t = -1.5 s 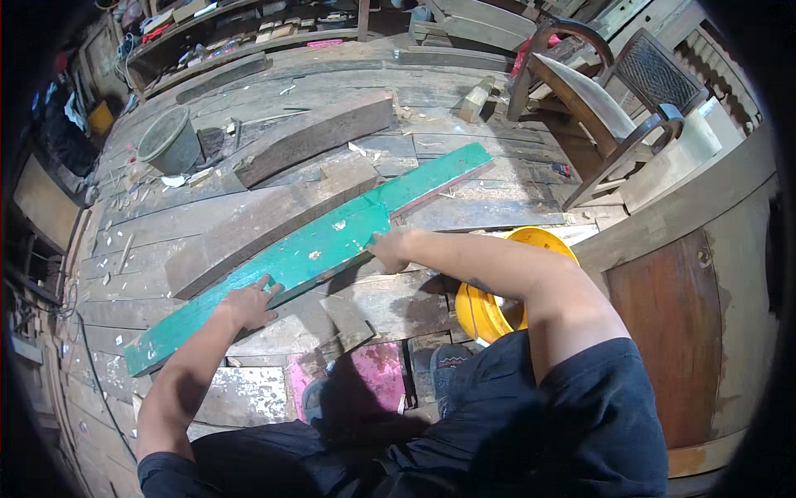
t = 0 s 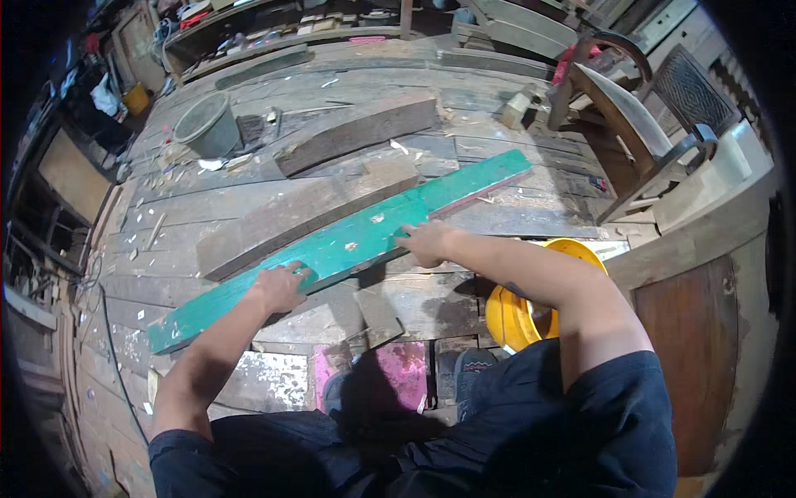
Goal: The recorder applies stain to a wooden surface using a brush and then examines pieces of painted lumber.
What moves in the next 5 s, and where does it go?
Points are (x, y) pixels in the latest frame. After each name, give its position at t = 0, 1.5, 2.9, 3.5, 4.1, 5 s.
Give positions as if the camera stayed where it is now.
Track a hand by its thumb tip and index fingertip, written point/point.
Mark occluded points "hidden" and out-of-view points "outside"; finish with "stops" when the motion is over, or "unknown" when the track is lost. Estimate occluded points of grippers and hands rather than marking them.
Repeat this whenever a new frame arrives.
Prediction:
green painted plank with worn grey edge: (296, 266) (287, 272) (292, 280) (298, 284) (299, 306) (290, 310)
left hand: (301, 300)/(305, 271) (298, 297)/(292, 244) (299, 300)/(292, 253) (300, 304)/(293, 262) (303, 319)/(307, 281) (292, 310)/(324, 285)
right hand: (419, 255)/(400, 241) (420, 228)/(390, 203) (410, 231)/(393, 201) (414, 233)/(394, 206) (427, 242)/(409, 230) (425, 262)/(398, 238)

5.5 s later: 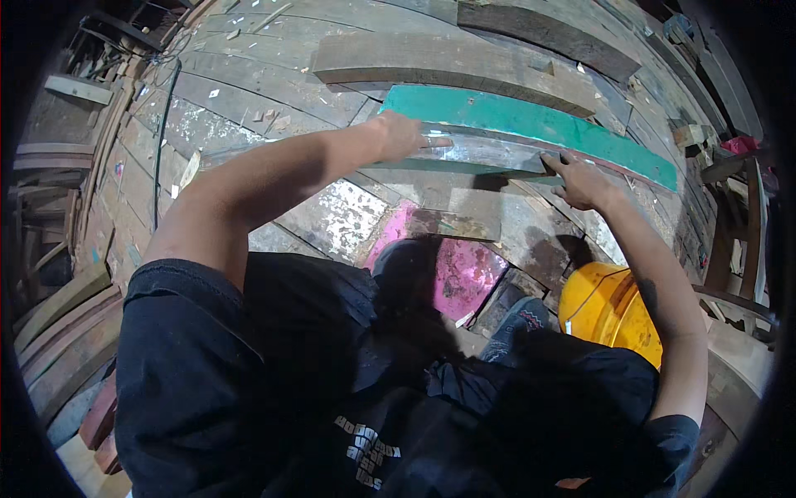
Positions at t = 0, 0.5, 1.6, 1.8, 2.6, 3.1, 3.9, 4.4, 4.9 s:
green painted plank with worn grey edge: (404, 156) (402, 156) (352, 155) (352, 151) (350, 150) (366, 154) (382, 152) (371, 157) (405, 164)
left hand: (401, 149)/(449, 145) (406, 153)/(452, 145) (365, 168)/(351, 130) (371, 165)/(353, 129) (362, 152)/(340, 131) (359, 169)/(334, 135) (360, 167)/(335, 132) (362, 174)/(337, 139) (350, 182)/(328, 149)
right hand: (559, 193)/(546, 152) (559, 194)/(547, 154) (506, 181)/(500, 130) (481, 177)/(488, 134) (476, 172)/(485, 131) (464, 174)/(476, 135) (586, 184)/(583, 147) (569, 197)/(577, 161) (571, 198)/(571, 170)

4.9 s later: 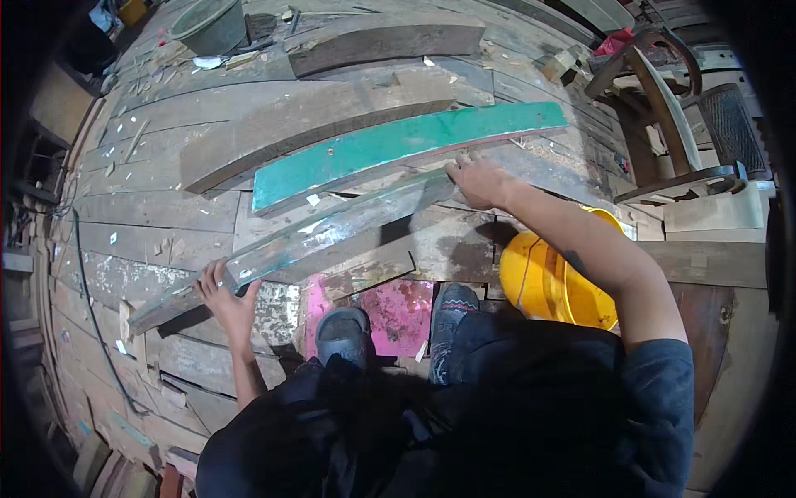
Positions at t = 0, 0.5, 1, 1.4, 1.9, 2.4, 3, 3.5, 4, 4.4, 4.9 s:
green painted plank with worn grey edge: (292, 245) (288, 254) (267, 271) (269, 268) (257, 253) (254, 252) (255, 249) (256, 240) (270, 234) (270, 235) (268, 244)
left hand: (256, 283)/(222, 263) (262, 292)/(228, 274) (272, 292)/(235, 273) (273, 293)/(236, 273) (258, 266)/(222, 249) (228, 253)/(225, 247) (224, 246)/(223, 243) (247, 236)/(231, 220) (268, 204)/(265, 202) (245, 203)/(244, 202) (271, 213)/(264, 219)
right hand: (461, 192)/(449, 166) (475, 181)/(464, 173) (485, 181)/(469, 167) (487, 179)/(467, 164) (456, 187)/(436, 152) (459, 176)/(425, 152) (456, 177)/(423, 151) (452, 166)/(421, 142) (450, 163)/(419, 142) (449, 165)/(421, 145) (459, 175)/(427, 154)

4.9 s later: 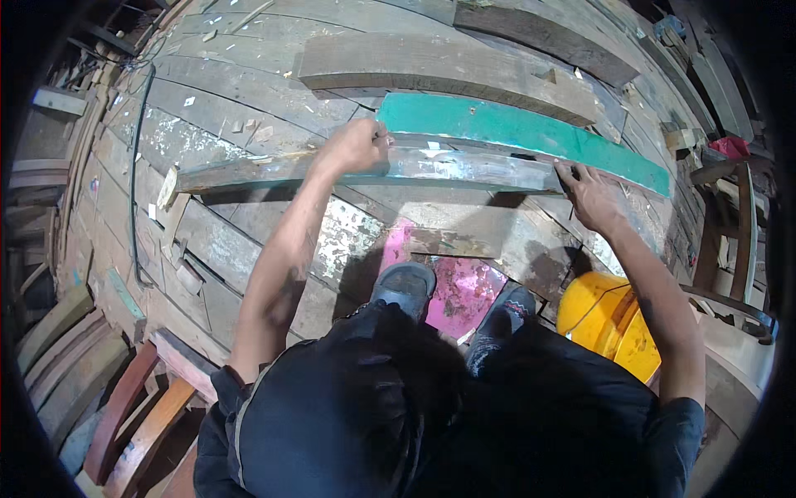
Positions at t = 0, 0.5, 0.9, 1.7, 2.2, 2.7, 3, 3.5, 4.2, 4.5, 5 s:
green painted plank with worn grey edge: (373, 168) (367, 169) (367, 169) (358, 165) (352, 167) stops
left hand: (392, 140)/(380, 142) (443, 153)/(440, 146) (455, 160)/(439, 148) (439, 158)/(432, 147) (280, 158)/(280, 149) (287, 146)/(288, 147) (296, 154)/(297, 147) (298, 144)/(297, 147) (313, 138)/(310, 138) (318, 141)/(315, 138) (322, 138)/(313, 140)

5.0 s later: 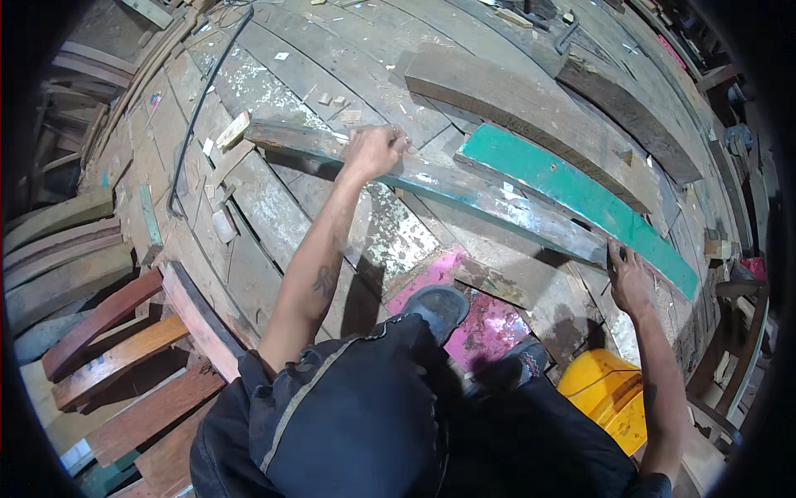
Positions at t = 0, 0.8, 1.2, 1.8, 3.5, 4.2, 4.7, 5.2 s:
green painted plank with worn grey edge: (425, 181) (457, 193) (459, 188) (460, 194) (463, 188) (450, 183) (479, 195) (479, 195)
small pale wooden block: (490, 281) (490, 281) (490, 281) (490, 281) (495, 272) (474, 213) (518, 234) (603, 247)
left hand: (407, 142)/(397, 140) (386, 152)/(386, 148) (389, 142)/(380, 140) (394, 165)/(395, 152) (470, 268)/(473, 273) (464, 232)/(466, 225) (496, 283)/(498, 251) (499, 226)/(518, 181)
right hand: (619, 276)/(613, 240) (606, 268)/(602, 232) (604, 273)/(604, 234) (605, 274)/(605, 240) (606, 269)/(608, 234) (608, 270)/(606, 233) (564, 262)/(579, 223) (586, 273)/(625, 244)

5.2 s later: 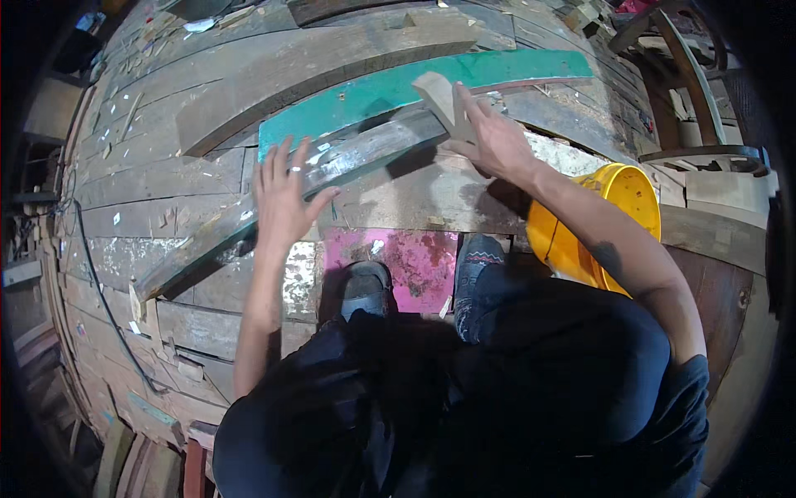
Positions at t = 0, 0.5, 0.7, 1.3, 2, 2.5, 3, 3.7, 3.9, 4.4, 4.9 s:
green painted plank with worn grey edge: (298, 181) (300, 179) (298, 180) (297, 179) (310, 205) (326, 214) (343, 207) (320, 188) (320, 187) (318, 189) (313, 194)
small pale wooden block: (448, 110) (461, 113) (445, 117) (444, 118) (464, 104) (490, 147) (479, 148) (462, 122) (460, 124) (473, 146) (456, 112)
left hand: (333, 188)/(308, 143) (307, 200)/(278, 168) (308, 201)/(280, 168) (309, 201)/(278, 166) (314, 240)/(294, 200) (315, 256)/(300, 202) (301, 261)/(287, 205) (293, 235)/(272, 184) (292, 237)/(272, 186) (290, 238)/(272, 186) (296, 238)/(274, 185)
right hand: (446, 147)/(461, 88) (485, 128)/(476, 94) (480, 120)/(462, 91) (471, 121)/(452, 94) (470, 120)/(475, 92) (489, 165)/(498, 132) (478, 176)/(489, 145) (467, 160)/(471, 126) (467, 164)/(470, 129) (479, 184)/(486, 150) (467, 150)/(465, 114)

